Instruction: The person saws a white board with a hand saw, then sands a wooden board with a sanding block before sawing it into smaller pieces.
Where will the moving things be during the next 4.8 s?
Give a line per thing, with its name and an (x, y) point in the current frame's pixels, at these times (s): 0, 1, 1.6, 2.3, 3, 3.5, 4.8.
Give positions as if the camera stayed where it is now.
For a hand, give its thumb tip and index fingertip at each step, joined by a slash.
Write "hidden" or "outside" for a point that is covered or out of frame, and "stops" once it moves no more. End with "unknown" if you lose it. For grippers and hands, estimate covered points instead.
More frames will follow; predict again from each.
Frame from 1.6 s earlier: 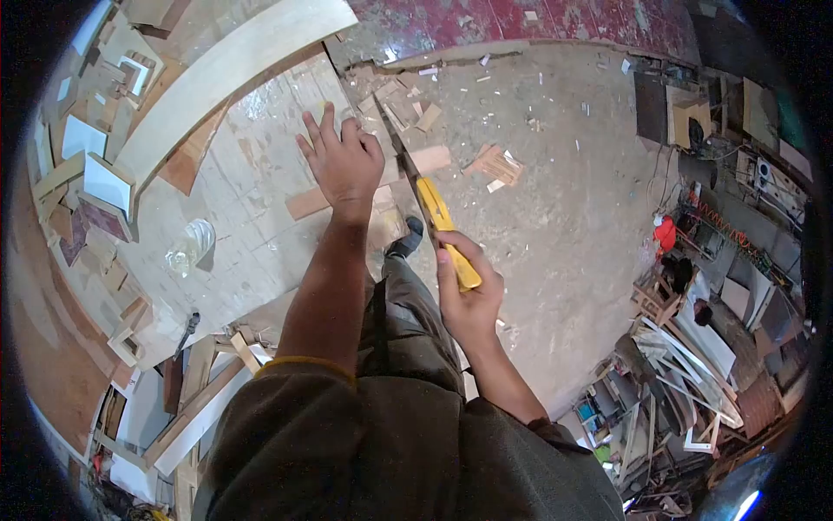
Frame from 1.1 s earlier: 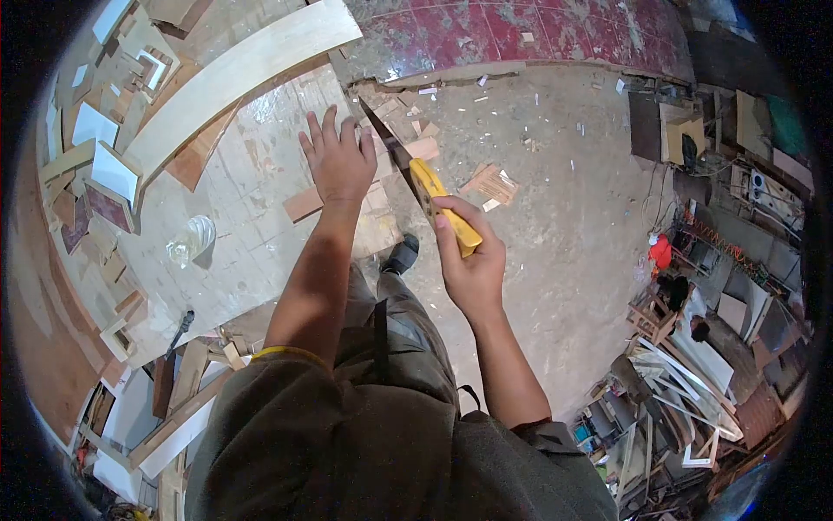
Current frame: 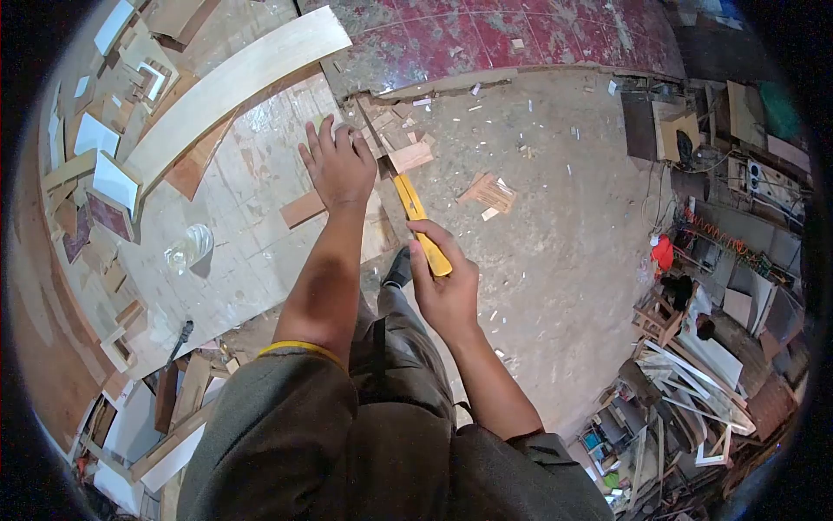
hand saw with yellow handle: (405, 191) (407, 190) (445, 234) (408, 190) (408, 207) (425, 214) (424, 203)
left hand: (358, 136)/(349, 129) (344, 146)/(343, 130) unknown
right hand: (412, 246)/(415, 224) (421, 251)/(423, 230) (466, 300)/(469, 280) (421, 256)/(423, 230) (421, 280)/(421, 260) (445, 283)/(448, 259) (447, 262)/(447, 243)

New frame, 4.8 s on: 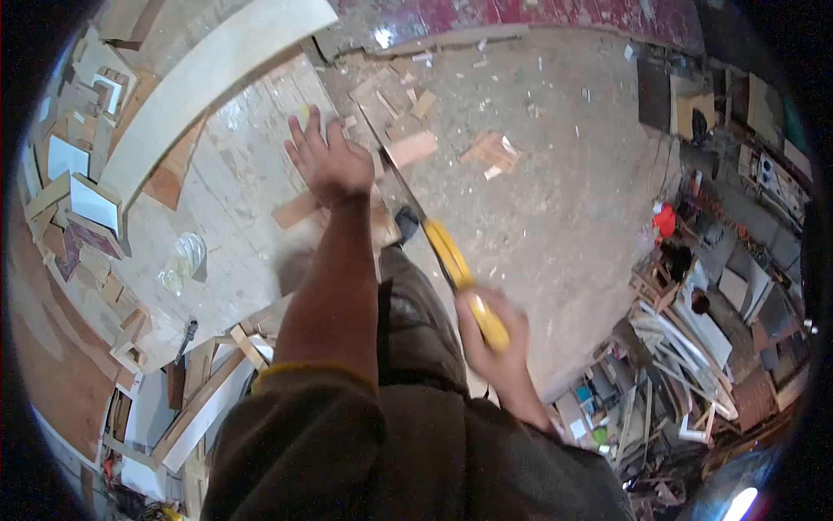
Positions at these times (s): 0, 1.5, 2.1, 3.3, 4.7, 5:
hand saw with yellow handle: (433, 234) (412, 204) (440, 223) (440, 285) (419, 279) (416, 279)
narrow reddish wooden strip: (357, 177) (356, 177) (357, 180) (356, 189) (348, 197) (348, 184)
left hand: (339, 140)/(340, 121) (344, 149)/(347, 129) (346, 143)/(352, 131) (365, 199)/(347, 172) (364, 187)/(348, 180) (350, 161)/(338, 161)
right hand: (457, 302)/(458, 285) (427, 268)/(425, 249) (470, 281)/(467, 262) (456, 342)/(457, 335) (428, 335)/(429, 330) (426, 335)/(426, 327)

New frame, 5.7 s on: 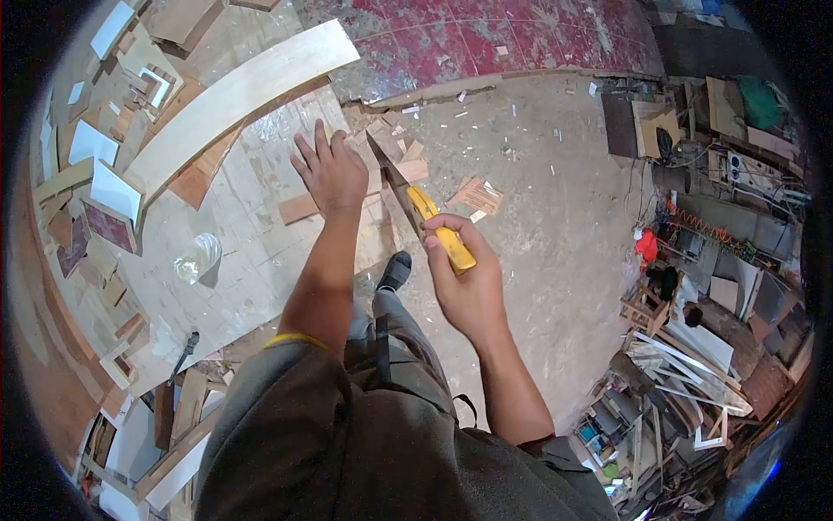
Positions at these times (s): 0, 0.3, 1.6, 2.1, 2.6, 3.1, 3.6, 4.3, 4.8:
hand saw with yellow handle: (418, 206) (411, 192) (417, 189) (403, 170) (418, 185) (417, 185) (417, 180) (428, 211) (439, 220)
left hand: (348, 147)/(341, 135) (353, 145)/(347, 131) (350, 147)/(349, 134) (351, 157)/(352, 143) (350, 151)/(351, 137) (348, 147)/(349, 135) (353, 155)/(356, 141) stops
right hand: (432, 242)/(433, 224) (428, 234)/(432, 204) (437, 227)/(435, 213) (418, 205)/(415, 197) (437, 223)/(434, 212) (425, 212)/(422, 201) (428, 215)/(422, 202) (444, 268)/(450, 233) (469, 281)/(491, 240)

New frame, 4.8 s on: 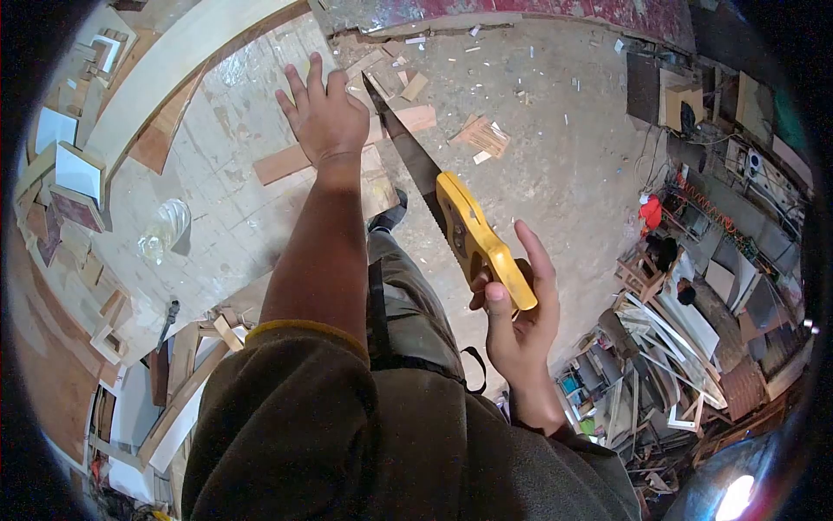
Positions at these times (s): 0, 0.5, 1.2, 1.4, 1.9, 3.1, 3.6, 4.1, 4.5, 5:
hand saw with yellow handle: (446, 195) (415, 155) (420, 145) (417, 137) (412, 143) (429, 178) (448, 201) (436, 175) (449, 198) (426, 155)
left hand: (339, 92)/(343, 79) (340, 92)/(346, 77) (342, 75)/(336, 68) (344, 75)/(335, 67) (336, 88)/(337, 69) (337, 87)/(337, 80) (336, 86)/(335, 79) (335, 86)/(333, 76) (334, 80)/(334, 72) (331, 72)/(331, 63)
right hand: (479, 283)/(511, 227) (427, 215)/(430, 190) (445, 189)/(447, 160) (437, 182)/(441, 154) (419, 205)/(427, 178) (443, 255)/(444, 236) (467, 271)/(473, 254) (450, 241)/(452, 223) (464, 269)/(469, 254) (442, 221)/(447, 203)

